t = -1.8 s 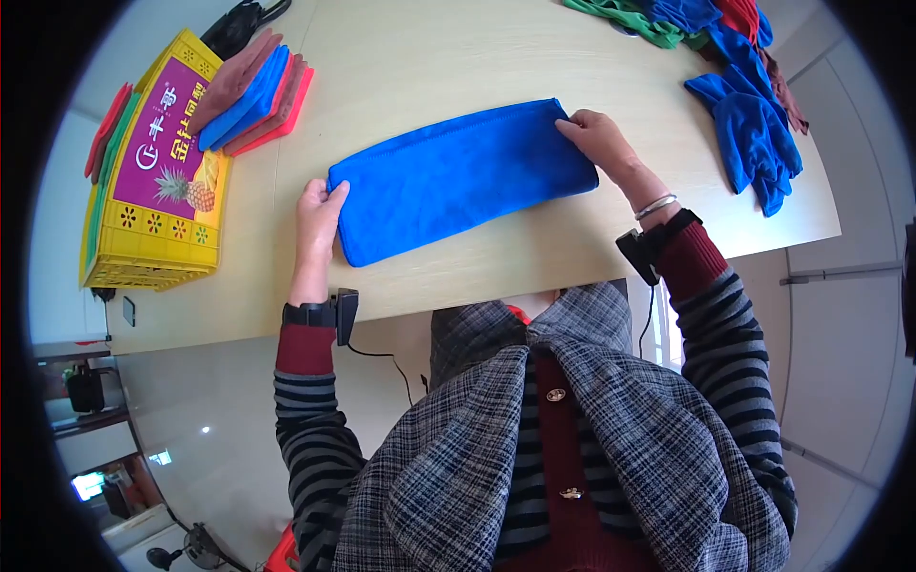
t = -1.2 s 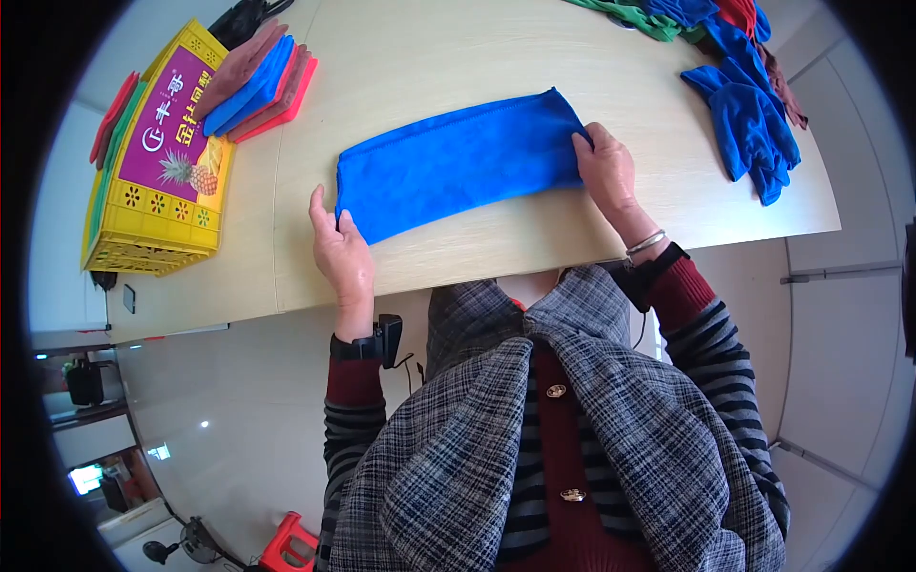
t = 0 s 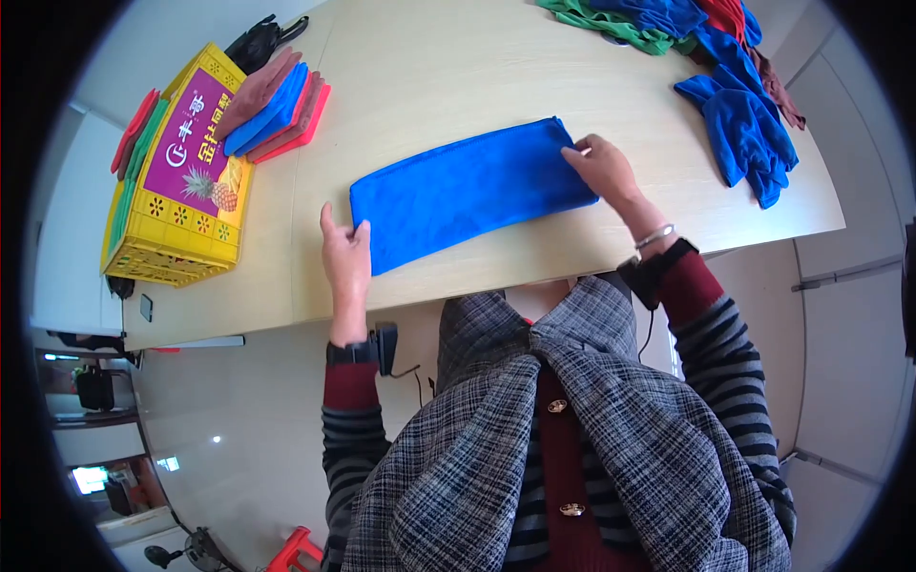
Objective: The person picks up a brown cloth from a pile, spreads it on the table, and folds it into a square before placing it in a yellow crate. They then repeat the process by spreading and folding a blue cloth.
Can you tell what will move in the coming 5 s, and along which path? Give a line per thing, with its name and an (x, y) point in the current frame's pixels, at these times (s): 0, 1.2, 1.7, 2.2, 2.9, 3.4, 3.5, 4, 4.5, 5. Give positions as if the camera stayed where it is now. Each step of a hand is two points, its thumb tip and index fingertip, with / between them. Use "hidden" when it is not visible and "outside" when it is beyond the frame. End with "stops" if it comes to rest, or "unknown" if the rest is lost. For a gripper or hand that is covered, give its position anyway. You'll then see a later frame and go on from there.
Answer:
blue cloth: (472, 190) (477, 202) stops
left hand: (362, 225)/(328, 205) (373, 242)/(349, 218) (379, 238)/(354, 209) (440, 236)/(422, 198) (471, 218)/(458, 181) (409, 221)/(383, 195) (400, 224)/(372, 199) (408, 231)/(392, 200) (412, 224)/(393, 197) (439, 208)/(417, 176)
right hand: (562, 150)/(576, 150) (584, 187)/(594, 180) (527, 201)/(521, 168) (506, 197)/(511, 159) (483, 212)/(483, 173) (561, 184)/(567, 151) (567, 179)/(576, 145) (427, 220)/(423, 183) (600, 167)/(610, 136) (531, 187)/(534, 151)

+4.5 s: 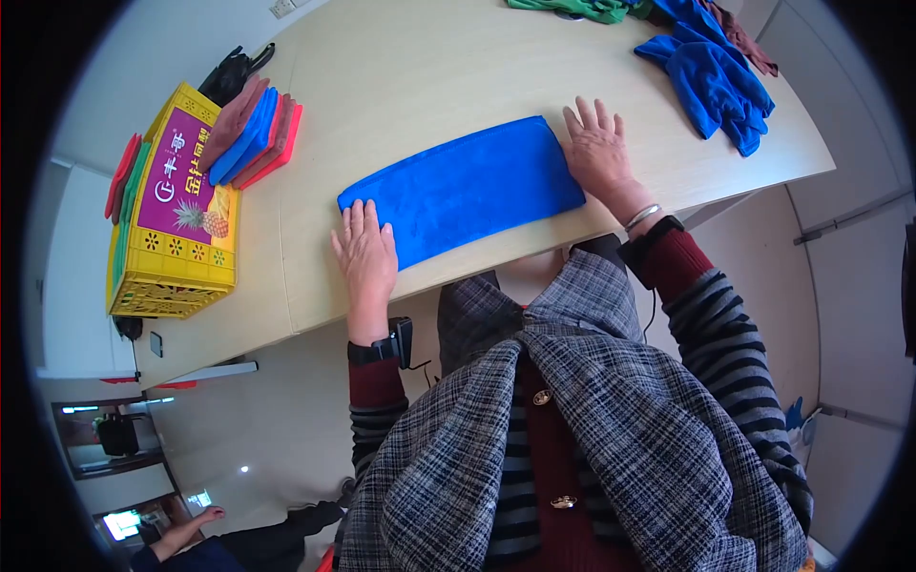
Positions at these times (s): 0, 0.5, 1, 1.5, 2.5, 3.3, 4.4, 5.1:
blue cloth: (461, 189) (461, 189) (461, 189) (461, 189) (461, 189) (461, 189) (439, 204) (411, 232)
left hand: (387, 220)/(367, 198) (411, 201)/(387, 175) (403, 225)/(382, 200) (416, 215)/(396, 189) (389, 228)/(360, 197) (410, 281)/(378, 241) (352, 231)/(356, 221) (321, 254)/(330, 232)
right hand: (564, 137)/(569, 106) (495, 166)/(494, 132) (472, 186)/(469, 146) (479, 218)/(472, 177) (556, 168)/(551, 130) (510, 205)/(504, 153) (443, 223)/(436, 180) (423, 207)/(415, 173)

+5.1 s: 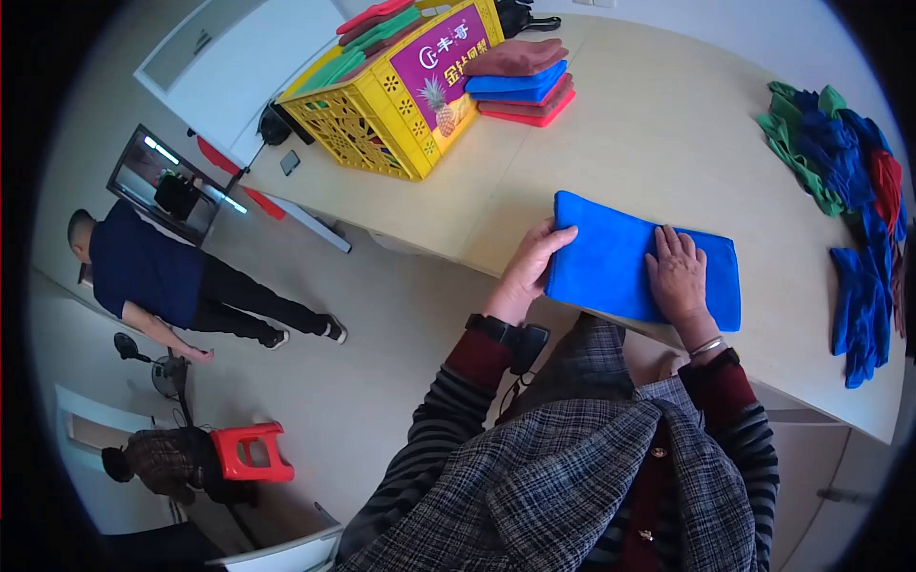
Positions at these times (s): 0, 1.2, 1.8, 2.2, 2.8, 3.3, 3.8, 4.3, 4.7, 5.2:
blue cloth: (638, 269) (707, 279) (713, 280) (704, 275) (697, 271) (689, 278) (685, 277) (700, 285) (703, 285) (707, 289)
left hand: (571, 227)/(582, 217) (739, 275)/(724, 271) (688, 294)/(694, 256) (689, 306)/(699, 258) (688, 300)/(693, 249) (690, 270)/(689, 230) (669, 239)/(663, 222) (668, 244)/(655, 240) (671, 251)/(656, 254) (671, 254)/(652, 256)
right hand: (650, 257)/(661, 227) (648, 361)/(662, 332) (687, 345)/(692, 318) (750, 277)/(747, 286) (742, 268)/(749, 258) (708, 257)/(722, 232) (724, 283)/(742, 255) (676, 284)/(688, 252) (687, 274)/(695, 242) (713, 263)/(718, 238)

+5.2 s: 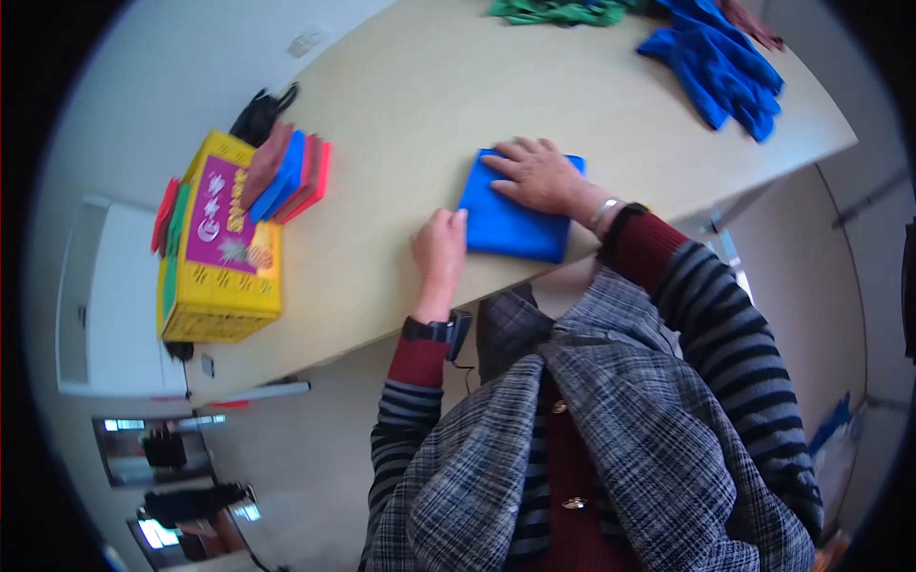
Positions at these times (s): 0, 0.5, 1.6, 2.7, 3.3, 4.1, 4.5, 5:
blue cloth: (521, 206) (509, 208) (492, 205) (492, 214) stops
left hand: (460, 212)/(450, 228) (548, 237)/(503, 189) (511, 272)/(525, 238) (488, 224)/(457, 191) (517, 257)/(475, 220) (488, 227)/(460, 196) unknown
right hand: (497, 186)/(488, 159) (511, 177)/(504, 150) (532, 204)/(526, 175) (528, 159)/(530, 124) (519, 200)/(512, 163) (495, 206)/(485, 173) (517, 192)/(514, 158) (452, 240)/(442, 201)

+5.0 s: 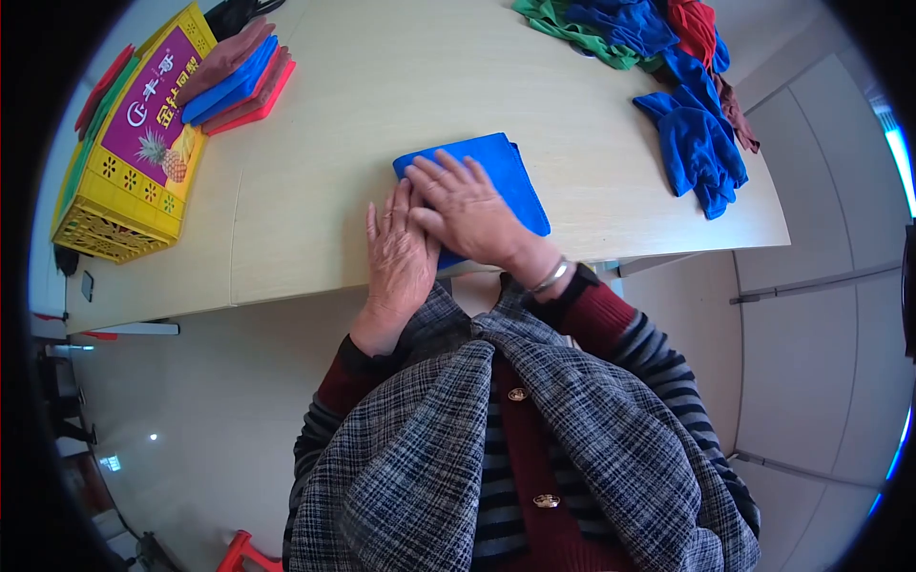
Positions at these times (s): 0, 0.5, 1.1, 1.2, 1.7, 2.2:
blue cloth: (475, 194) (475, 194) (475, 194) (475, 194) (477, 238) (494, 218)
left hand: (439, 226)/(415, 186) (436, 228)/(418, 189) (431, 231)/(413, 180) (439, 234)/(421, 172) (436, 281)/(454, 234) (463, 186)/(455, 161)
right hand: (419, 211)/(420, 166) (460, 182)/(466, 143) (524, 189)/(529, 151) (511, 212)/(514, 166) (518, 255)/(516, 205) (539, 215)/(539, 187)

